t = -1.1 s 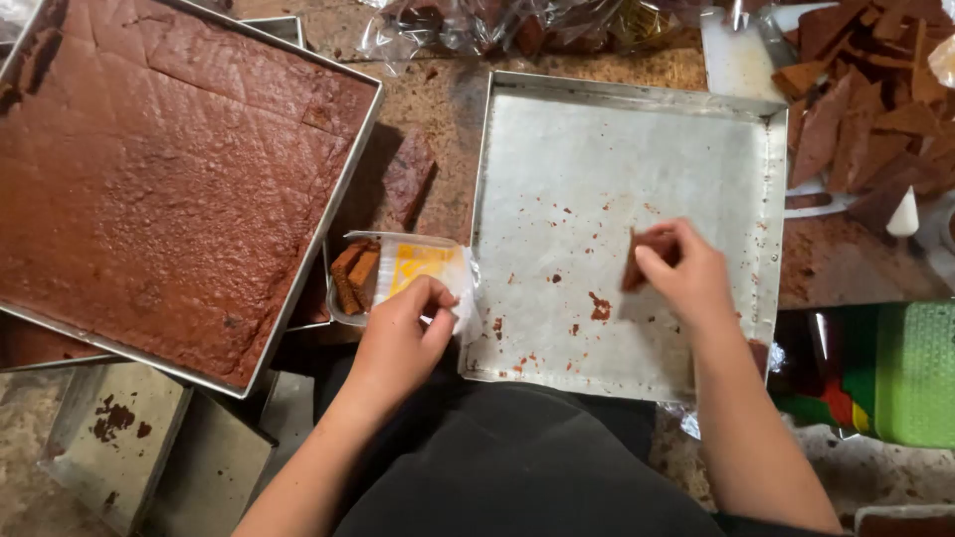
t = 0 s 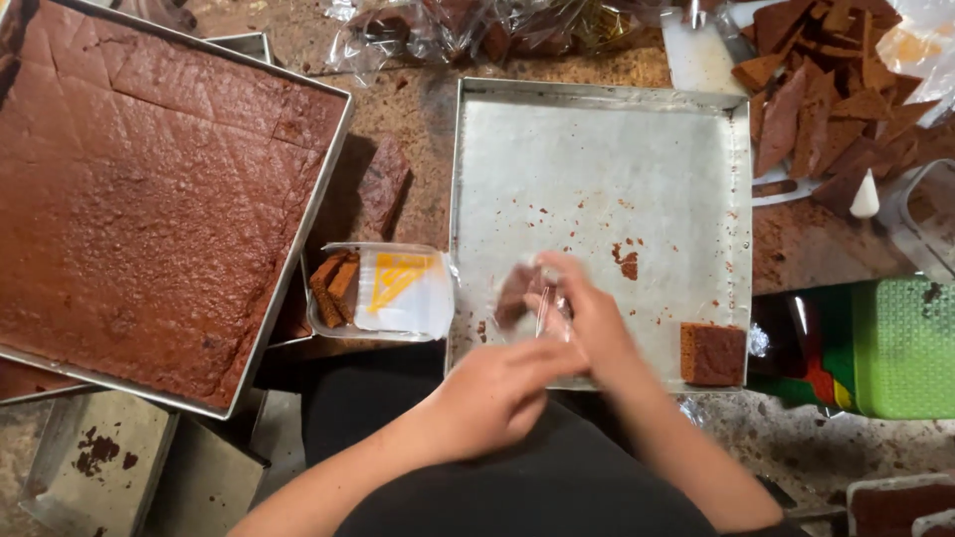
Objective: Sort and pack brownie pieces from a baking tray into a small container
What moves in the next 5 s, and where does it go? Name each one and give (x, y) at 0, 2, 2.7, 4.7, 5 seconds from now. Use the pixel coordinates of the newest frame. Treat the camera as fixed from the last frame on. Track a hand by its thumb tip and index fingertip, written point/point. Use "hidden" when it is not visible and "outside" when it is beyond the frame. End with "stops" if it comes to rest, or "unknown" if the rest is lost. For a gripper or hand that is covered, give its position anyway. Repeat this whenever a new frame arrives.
triangular brownie piece: (707, 355) (707, 355) (514, 293) hidden hidden
clear plastic wrapper: hidden (421, 289) (514, 289) hidden hidden
left hand: (536, 388)/(584, 363) (441, 331)/(441, 328) (528, 350)/(563, 315) unknown
right hand: (536, 307)/(541, 261) (700, 223)/(723, 242) (539, 320)/(542, 296) (420, 446)/(377, 435) (433, 421)/(398, 404)

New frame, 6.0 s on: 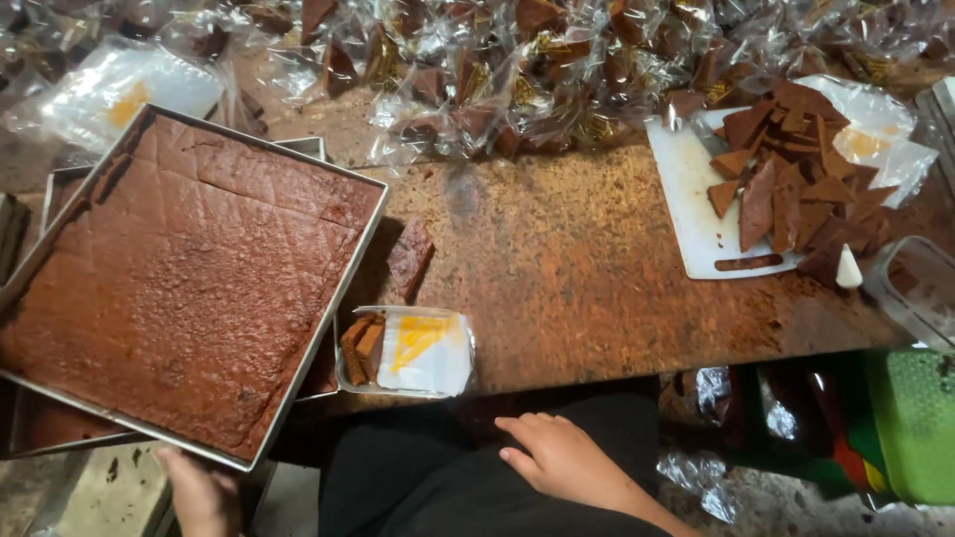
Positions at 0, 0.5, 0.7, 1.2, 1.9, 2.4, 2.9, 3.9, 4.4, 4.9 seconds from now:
metal tray of reddish brownies: (182, 283) (190, 262) (208, 279) (613, 317) (604, 260) (594, 268) stops
triangular brownie piece: hidden hidden hidden hidden hidden hidden hidden (519, 373) (510, 354) hidden
clear plastic wrapper: hidden hidden hidden hidden hidden hidden hidden (448, 332) (514, 355) hidden
left hand: (166, 438)/(195, 411) (171, 405)/(145, 377) (182, 469)/(144, 388) (423, 369)/(440, 328) (416, 415)/(410, 392) (401, 417)/(395, 393) (419, 406)/(403, 422) (455, 357)/(474, 327) (504, 389)/(539, 369) (453, 361)/(447, 356)
right hand: (503, 453)/(497, 423) (524, 454)/(513, 420) (585, 398)/(565, 379) (795, 409)/(795, 351) (619, 405)/(631, 380) (584, 407)/(596, 404) (482, 418)/(478, 390) (534, 356)/(529, 336) (538, 355)/(515, 323) (505, 382)/(501, 331)

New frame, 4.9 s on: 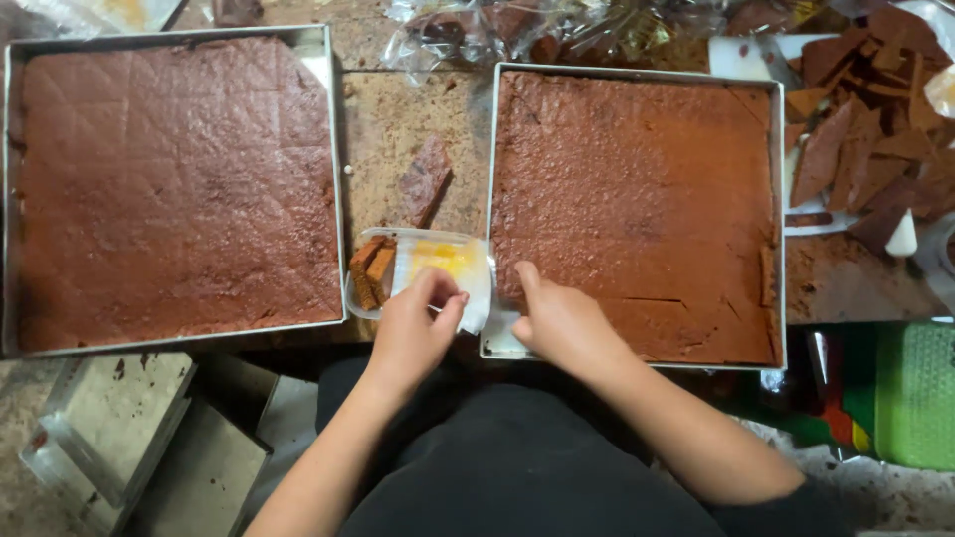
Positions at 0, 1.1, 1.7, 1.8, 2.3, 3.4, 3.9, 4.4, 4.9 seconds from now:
triangular brownie piece: (510, 291) (527, 248) (585, 311) (617, 313) (617, 313) hidden hidden hidden hidden
triangular brownie piece: hidden hidden (508, 324) (508, 324) (515, 298) (587, 247) hidden hidden hidden
triangular brownie piece: hidden hidden hidden hidden hidden (516, 221) (525, 201) (547, 257) (494, 291)
clear plastic wrapper: (455, 283) (455, 276) (596, 315) (618, 315) (618, 315) hidden hidden hidden hidden
left hand: (467, 298)/(460, 292) (469, 303)/(477, 288) (490, 298)/(481, 272) (482, 312)/(480, 295) (471, 287)/(469, 281) (448, 261)/(427, 240) (475, 303)/(474, 292) (482, 312)/(481, 291) (484, 300)/(500, 256)
right hand: (520, 324)/(519, 270) (539, 272)/(544, 240) (613, 256)/(552, 224) (589, 244)/(543, 200) (503, 311)/(522, 300) (601, 250)/(596, 241) (547, 211)/(547, 192) (569, 286)/(569, 256) (522, 320)/(501, 294)

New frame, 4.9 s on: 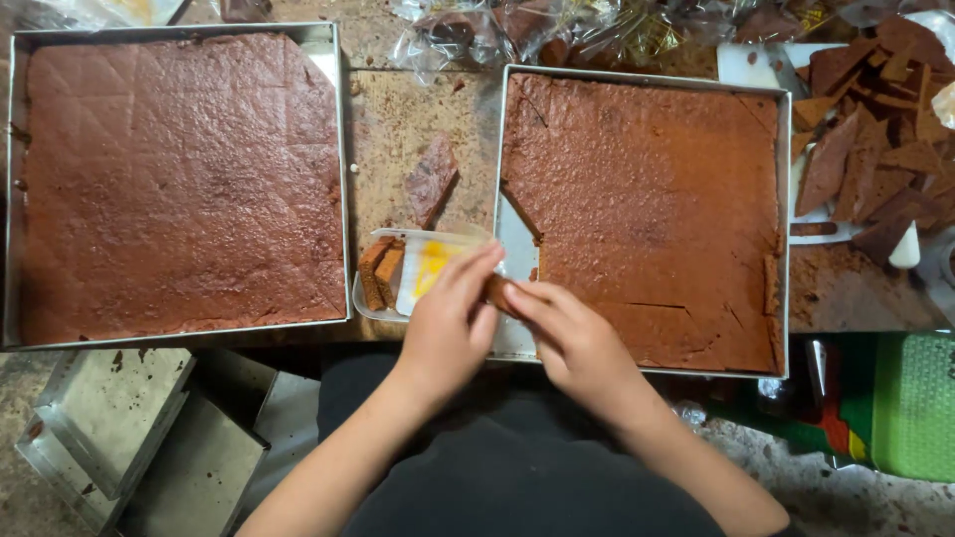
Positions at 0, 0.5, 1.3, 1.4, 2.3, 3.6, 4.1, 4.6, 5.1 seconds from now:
metal tray of reddish brownies: (645, 221) (647, 234) (597, 252) (597, 253) (589, 252) stops
metal tray of dark scored brownies: (179, 183) (178, 195) (151, 181) stops
triangular brownie piece: hidden (477, 243) (477, 243) (477, 243) (490, 257) hidden hidden hidden hidden
triangular brownie piece: hidden hidden hidden hidden (463, 198) (464, 194) (481, 308) hidden hidden
triangular brownie piece: hidden hidden hidden hidden hidden hidden (465, 188) (469, 186) (499, 247)
left hand: (490, 303)/(508, 260) (352, 290)/(342, 264) (257, 307)/(265, 292) (329, 324)/(331, 325) (410, 293)/(400, 292) (432, 318)/(433, 308) (463, 312)/(479, 263) (450, 338)/(440, 337) (425, 311)/(448, 275)
right hand: (528, 323)/(508, 297) (757, 205)/(785, 177) (736, 228)/(739, 216) (736, 234)/(738, 221) (488, 287)/(476, 235) (475, 211)/(465, 162) (500, 323)/(474, 296) (471, 180)/(474, 145) (527, 271)/(520, 237)

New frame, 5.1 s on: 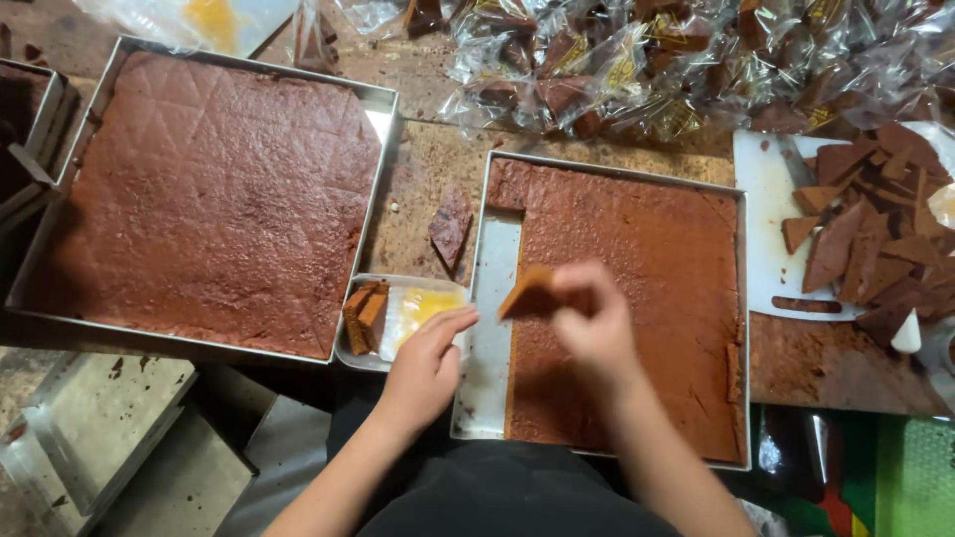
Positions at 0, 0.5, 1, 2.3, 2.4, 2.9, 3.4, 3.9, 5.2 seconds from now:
triangular brownie piece: (530, 294) (545, 232) hidden hidden hidden hidden hidden hidden hidden
small brownie corner piece: (507, 185) (507, 185) (500, 193) (409, 199) stops
triangular brownie piece: hidden hidden hidden hidden hidden (609, 254) (651, 305) (615, 287) hidden
triangular brownie piece: hidden hidden hidden hidden hidden (585, 256) (586, 257) (586, 257) (502, 336)
left hand: (453, 348)/(480, 316) (456, 353)/(480, 340) (440, 345)/(452, 345) (448, 346)/(452, 339) (448, 346)/(451, 340) (459, 360)/(455, 349) (458, 343)/(467, 342) (471, 372)/(502, 321) (488, 344)/(510, 304)
right hand: (554, 319)/(551, 286) (564, 254)/(543, 211) (493, 222)/(510, 157) (518, 227)/(534, 198) (523, 227)/(544, 208) (600, 284)/(616, 240) (646, 328)/(651, 287) (597, 311)/(608, 282) (523, 376)/(496, 336)

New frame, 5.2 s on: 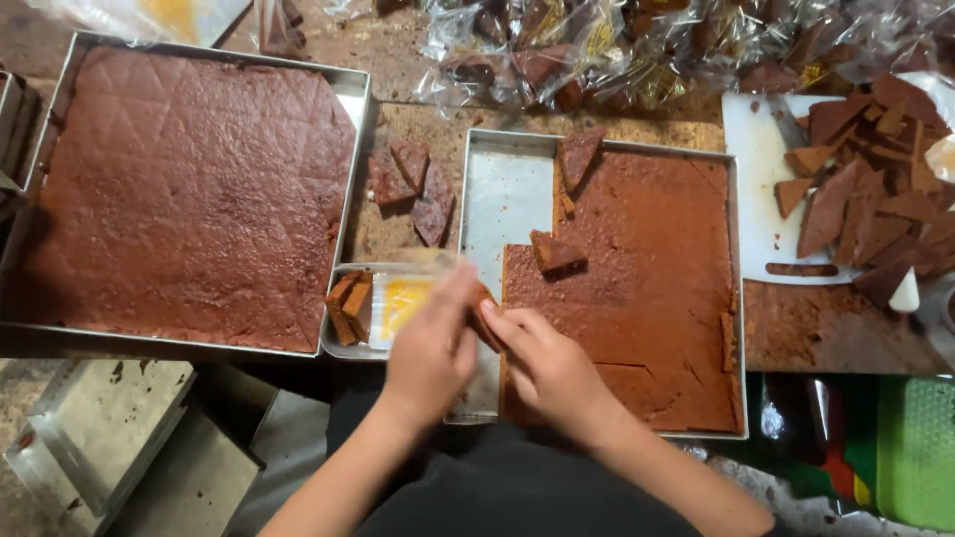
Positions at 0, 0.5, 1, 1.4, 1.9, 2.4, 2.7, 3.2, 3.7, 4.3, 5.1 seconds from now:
triangular brownie piece: (555, 255) (555, 255) (543, 284) (514, 301) (500, 309) (532, 303) (479, 326) hidden hidden hidden hidden
triangular brownie piece: hidden hidden hidden hidden hidden hidden (521, 270) (522, 270) (578, 252) hidden hidden
triangular brownie piece: hidden hidden hidden hidden hidden hidden hidden hidden (549, 293) (549, 293) (487, 296)
clear plastic wrapper: hidden hidden hidden (422, 296) (435, 283) (417, 314) (441, 269) hidden hidden hidden hidden
clear plastic wrapper: hidden hidden hidden hidden hidden hidden hidden hidden hidden (415, 309) (490, 293)
left hand: (471, 325)/(490, 284) (454, 340)/(448, 331) (452, 329)/(440, 311) (437, 320)/(459, 295) (448, 296)/(445, 271) (417, 316)/(426, 290) (463, 345)/(482, 291) (455, 337)/(449, 327) (444, 327)/(473, 313) (444, 340)/(450, 313) (513, 358)/(541, 314)
right hand: (510, 356)/(480, 316) (558, 265)/(578, 194) (542, 303)/(537, 274) (532, 329)/(509, 296) (540, 333)/(512, 315) (535, 326)/(531, 301) (497, 349)/(477, 323) (499, 253)/(529, 259) (581, 289)/(594, 274) (587, 299)/(550, 238) (511, 345)/(502, 302)

